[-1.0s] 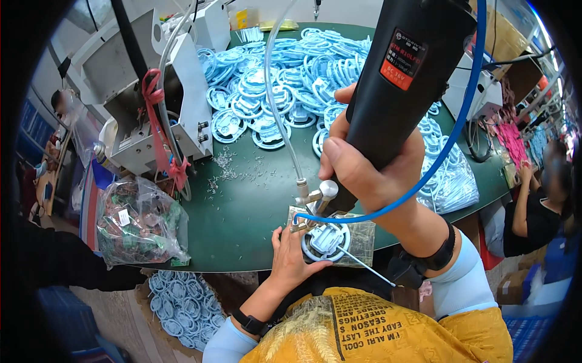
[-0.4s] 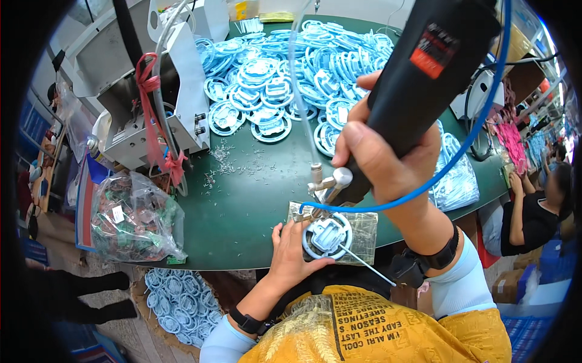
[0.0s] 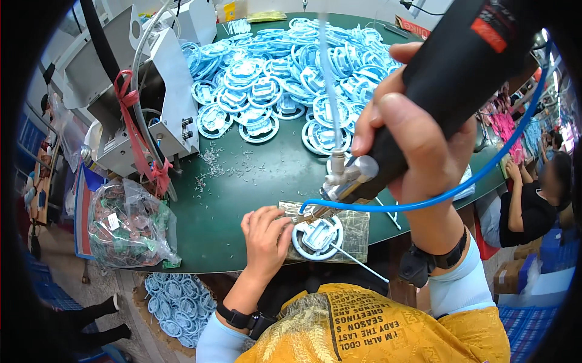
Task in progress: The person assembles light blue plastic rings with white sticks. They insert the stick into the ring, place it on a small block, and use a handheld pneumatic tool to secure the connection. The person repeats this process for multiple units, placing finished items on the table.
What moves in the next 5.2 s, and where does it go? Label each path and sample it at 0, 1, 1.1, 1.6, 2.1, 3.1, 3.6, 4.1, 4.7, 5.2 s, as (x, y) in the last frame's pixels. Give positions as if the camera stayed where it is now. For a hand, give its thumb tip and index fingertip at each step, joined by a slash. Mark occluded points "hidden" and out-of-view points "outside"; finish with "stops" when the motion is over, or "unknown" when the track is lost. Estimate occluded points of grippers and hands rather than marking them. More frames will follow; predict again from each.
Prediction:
black pneumatic screwdriver: (441, 91) (387, 102) (389, 102) (355, 92) (424, 73) (423, 64) stops
light blue ring with stick: (317, 236) (320, 235) (319, 235) (320, 235) (321, 233) (294, 209) (310, 228) (296, 239) (247, 228) (234, 211)
light blue ring with stick: hidden hidden hidden hidden (346, 171) (346, 171) (346, 171) (348, 167) (363, 202) (357, 214)
left hand: (298, 233)/(292, 224) (313, 261)/(306, 230) (313, 261)/(305, 231) (311, 262)/(303, 238) (313, 253)/(322, 215) (285, 224)/(285, 203) (297, 246)/(303, 215) (285, 257)/(294, 225) (243, 247)/(239, 216) (292, 236)/(290, 219)
right hand: (384, 101)/(383, 50) (323, 135)/(334, 89) (325, 137)/(336, 91) (304, 137)/(315, 95) (393, 84)/(405, 59) (324, 232)/(327, 217) (346, 220)/(352, 208) (369, 185)/(369, 181) (387, 214)/(387, 210) (383, 227)/(385, 221)

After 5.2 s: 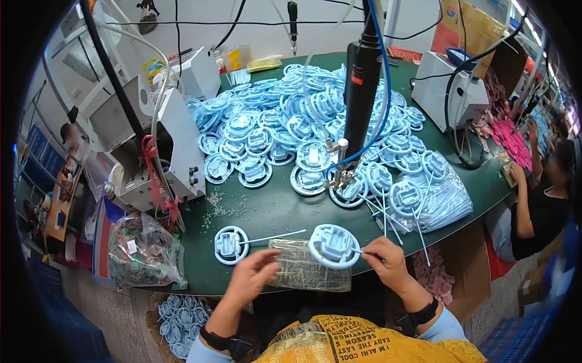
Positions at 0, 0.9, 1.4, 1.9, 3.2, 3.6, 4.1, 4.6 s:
light blue ring with stick: (334, 246) (322, 271) (316, 269) (313, 257) (277, 275) (278, 263) (290, 232) (290, 230)
left hand: (278, 265)/(278, 251) (307, 285)/(306, 267) (310, 281)/(311, 269) (301, 272)/(303, 260) (258, 256)/(270, 253) (261, 241)/(271, 237) (300, 258)/(290, 214) (305, 263)/(284, 209)
right hand: (364, 256)/(365, 251) (349, 269)/(349, 265) (327, 281)/(323, 262) (316, 273)/(315, 254) (302, 288)/(294, 271) (298, 287)/(294, 277) (301, 266)/(299, 256) (301, 263)/(300, 254)

